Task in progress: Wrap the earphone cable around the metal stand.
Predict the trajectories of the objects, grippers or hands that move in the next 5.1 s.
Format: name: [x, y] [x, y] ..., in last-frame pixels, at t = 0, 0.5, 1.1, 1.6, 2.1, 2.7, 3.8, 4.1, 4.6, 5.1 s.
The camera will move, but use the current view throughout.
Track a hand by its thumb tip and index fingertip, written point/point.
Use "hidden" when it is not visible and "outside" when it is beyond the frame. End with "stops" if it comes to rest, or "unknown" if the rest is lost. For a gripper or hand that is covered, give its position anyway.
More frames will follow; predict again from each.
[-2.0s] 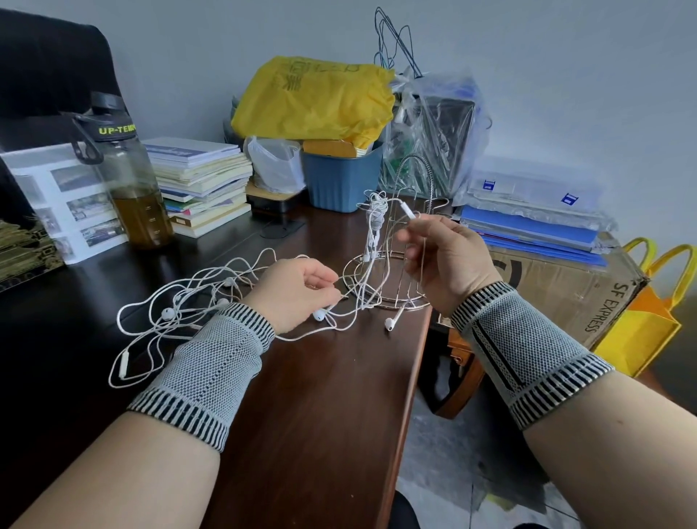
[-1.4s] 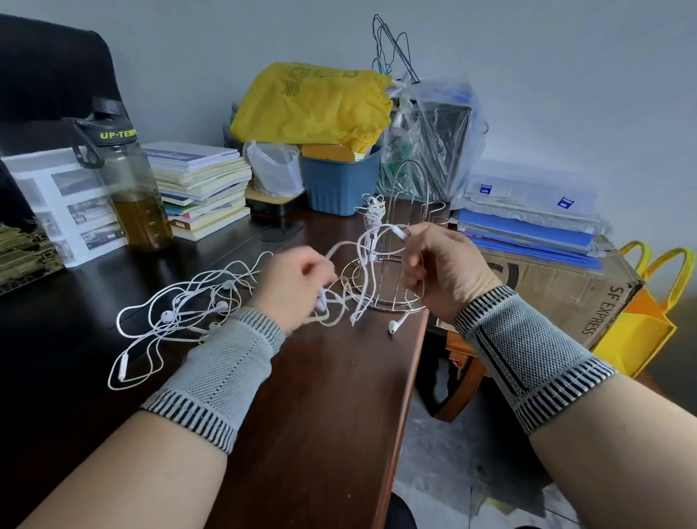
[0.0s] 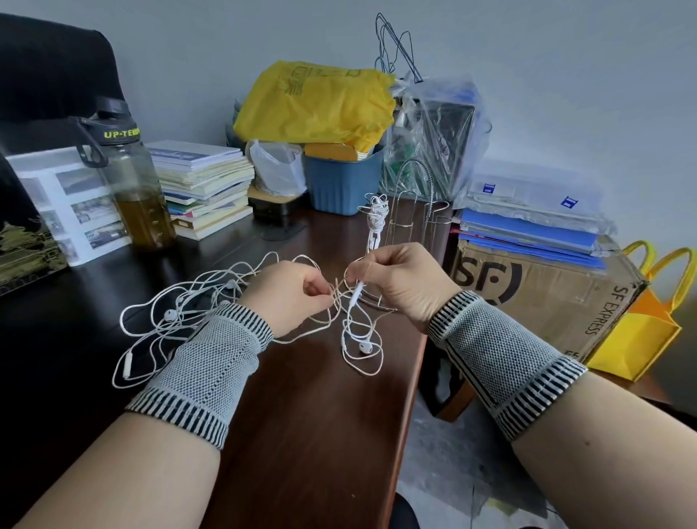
white wired earphones: [355, 303] [364, 309] [359, 293] [409, 280] [434, 276] [438, 258] [396, 261] [397, 279] [381, 225] [399, 239]
left hand: [336, 299]/[333, 297] [328, 285]/[326, 280] [311, 309]/[312, 310] [412, 281]/[414, 282] [427, 245]/[422, 261] [425, 221]/[427, 231] [344, 247]/[350, 257] [373, 234]/[368, 230] [375, 217]/[379, 235] [398, 236]/[404, 244]
right hand: [347, 268]/[354, 285] [365, 275]/[369, 291] [380, 243]/[381, 256] [414, 233]/[425, 237] [454, 261]/[451, 265] [424, 274]/[412, 265] [486, 267]/[489, 267] [451, 253]/[459, 250] [440, 212]/[437, 208] [403, 208]/[392, 207]

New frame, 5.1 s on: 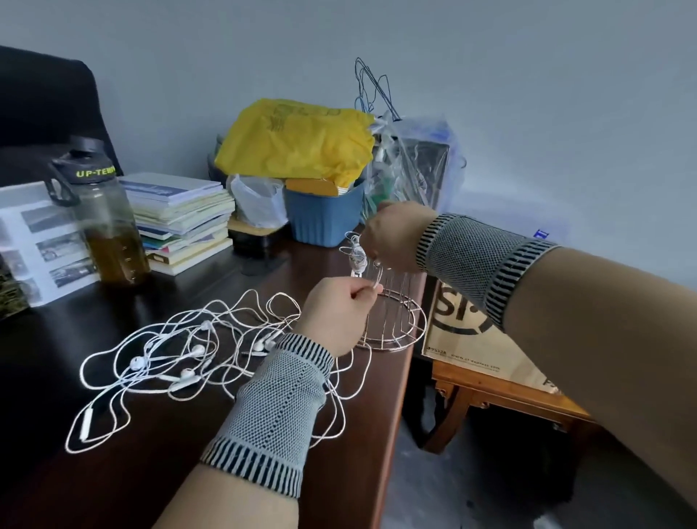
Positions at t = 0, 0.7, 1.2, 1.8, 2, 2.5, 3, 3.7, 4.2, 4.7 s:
white wired earphones: [377, 281] [372, 287] [385, 292] [389, 317] [376, 319] [366, 319] [385, 311] [412, 292] [398, 321] [408, 300]
left hand: [376, 280]/[381, 287] [376, 291]/[372, 323] [380, 308]/[375, 333] [367, 347]/[372, 372] [331, 340]/[337, 363] [324, 308]/[325, 321] [342, 309]/[344, 317] [385, 314]/[374, 340] [350, 289]/[345, 298] [296, 280]/[293, 288]
right hand: [381, 250]/[371, 247] [388, 259]/[382, 265] [417, 295]/[408, 305] [382, 308]/[378, 320] [395, 297]/[388, 315] [415, 297]/[417, 313] [398, 303]/[394, 320] [384, 291]/[374, 316] [409, 293]/[410, 314] [463, 299]/[460, 329]

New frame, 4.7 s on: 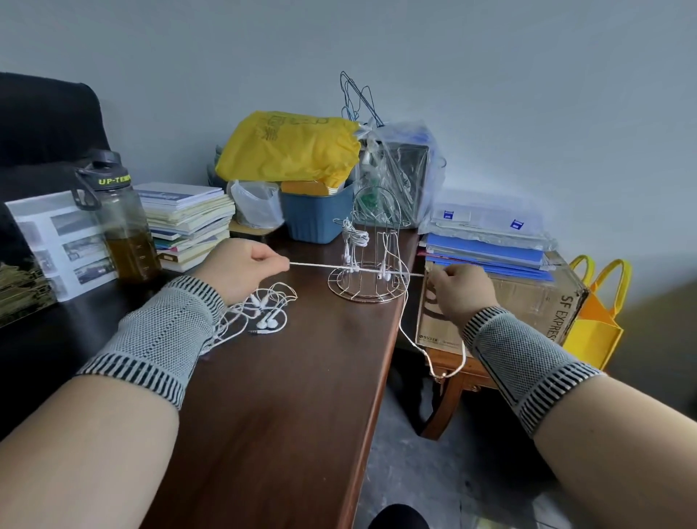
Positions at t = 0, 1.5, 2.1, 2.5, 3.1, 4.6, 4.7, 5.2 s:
white wired earphones: [387, 273] [367, 265] [404, 300] [404, 311] [391, 253] [384, 259] [380, 264] [380, 290]
metal wire stand: [372, 248] [372, 248] [372, 248] [372, 248] [372, 248] [374, 249] [374, 254] [358, 278]
left hand: [291, 258]/[290, 266] [293, 261]/[295, 266] [356, 270]/[363, 267] [375, 259]/[381, 252] [382, 253]/[392, 259] [367, 266]/[369, 284] [365, 274]/[366, 292] [373, 306]/[373, 326]
right hand: [434, 271]/[433, 296] [372, 263]/[365, 277] [427, 279]/[432, 292] [428, 298]/[439, 311] [393, 266]/[389, 266] [405, 270]/[394, 284] [399, 274]/[393, 290] [391, 289]/[395, 312]

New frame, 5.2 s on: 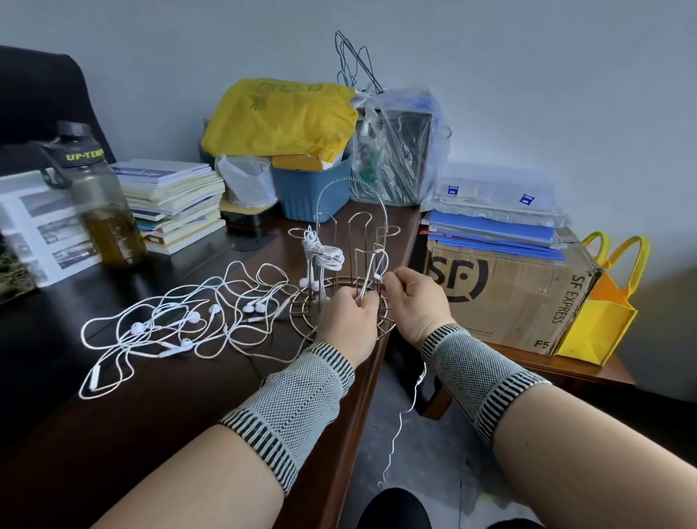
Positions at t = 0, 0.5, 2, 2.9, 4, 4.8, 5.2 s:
white wired earphones: [374, 273] [375, 272] [358, 264] [364, 251] [359, 256] [364, 257] [382, 263]
left hand: [365, 291]/[365, 312] [362, 287]/[358, 306] [361, 265]/[358, 299] [356, 251]/[376, 263] [354, 256]/[370, 279] [364, 247]/[379, 275] [359, 251]/[378, 274]
right hand: [386, 271]/[390, 296] [399, 285]/[402, 308] [376, 284]/[373, 286] [379, 260]/[368, 262] [368, 256]/[366, 263] [374, 259]/[373, 269] [417, 272]/[420, 276]

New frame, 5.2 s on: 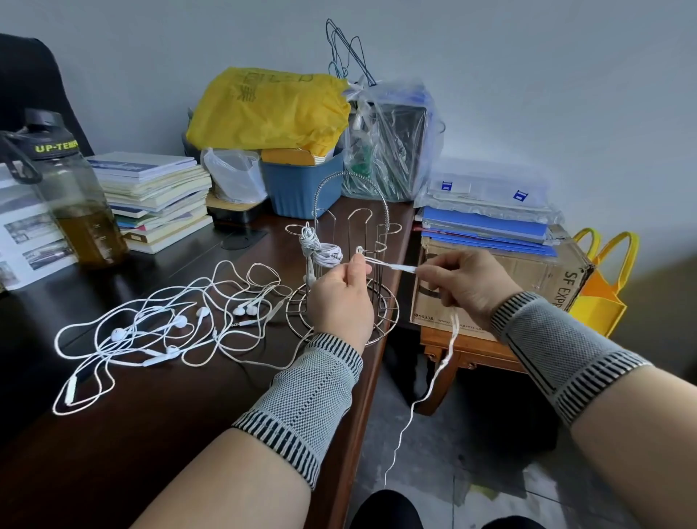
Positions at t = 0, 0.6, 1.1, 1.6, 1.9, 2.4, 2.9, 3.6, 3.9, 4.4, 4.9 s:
white wired earphones: [381, 263] [369, 260] [348, 265] [366, 261] [369, 259] [368, 261] [366, 262] [369, 258] stops
left hand: [357, 250]/[377, 275] [356, 249]/[372, 282] [352, 269]/[368, 294] [355, 260]/[370, 292] [354, 275]/[372, 293] [354, 265]/[366, 299] [352, 267]/[371, 268] [355, 268]/[374, 266] [358, 269]/[378, 272] [359, 268]/[378, 282] [356, 263]/[377, 267]
right hand: [417, 272]/[420, 276] [368, 221]/[376, 230] [349, 244]/[341, 247] [382, 275]/[383, 278] [383, 280]/[385, 285] [382, 267]/[372, 256] [391, 277]/[391, 283] [388, 228]/[399, 233] [404, 255]/[417, 266] [391, 282]/[387, 291] [399, 307]/[403, 318]

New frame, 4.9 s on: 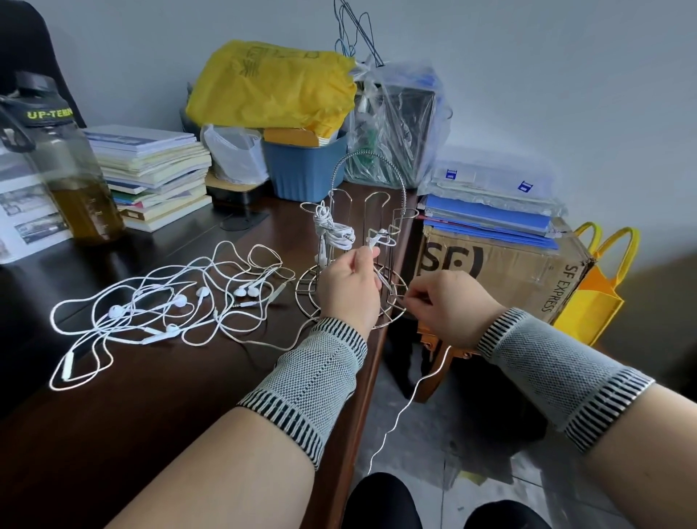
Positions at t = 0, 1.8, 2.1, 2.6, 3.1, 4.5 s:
white wired earphones: [381, 242] [380, 254] [387, 245] [386, 245] [394, 249] [400, 252]
left hand: [362, 246]/[383, 251] [369, 252]/[385, 269] [373, 251]/[386, 255] [367, 257]/[381, 274] [387, 253]/[389, 287] [380, 255]/[386, 283]
right hand: [405, 292]/[407, 304] [373, 234]/[384, 243] [401, 256]/[395, 262] [390, 269]/[385, 277] [417, 261]/[415, 274] [432, 254]/[407, 247]

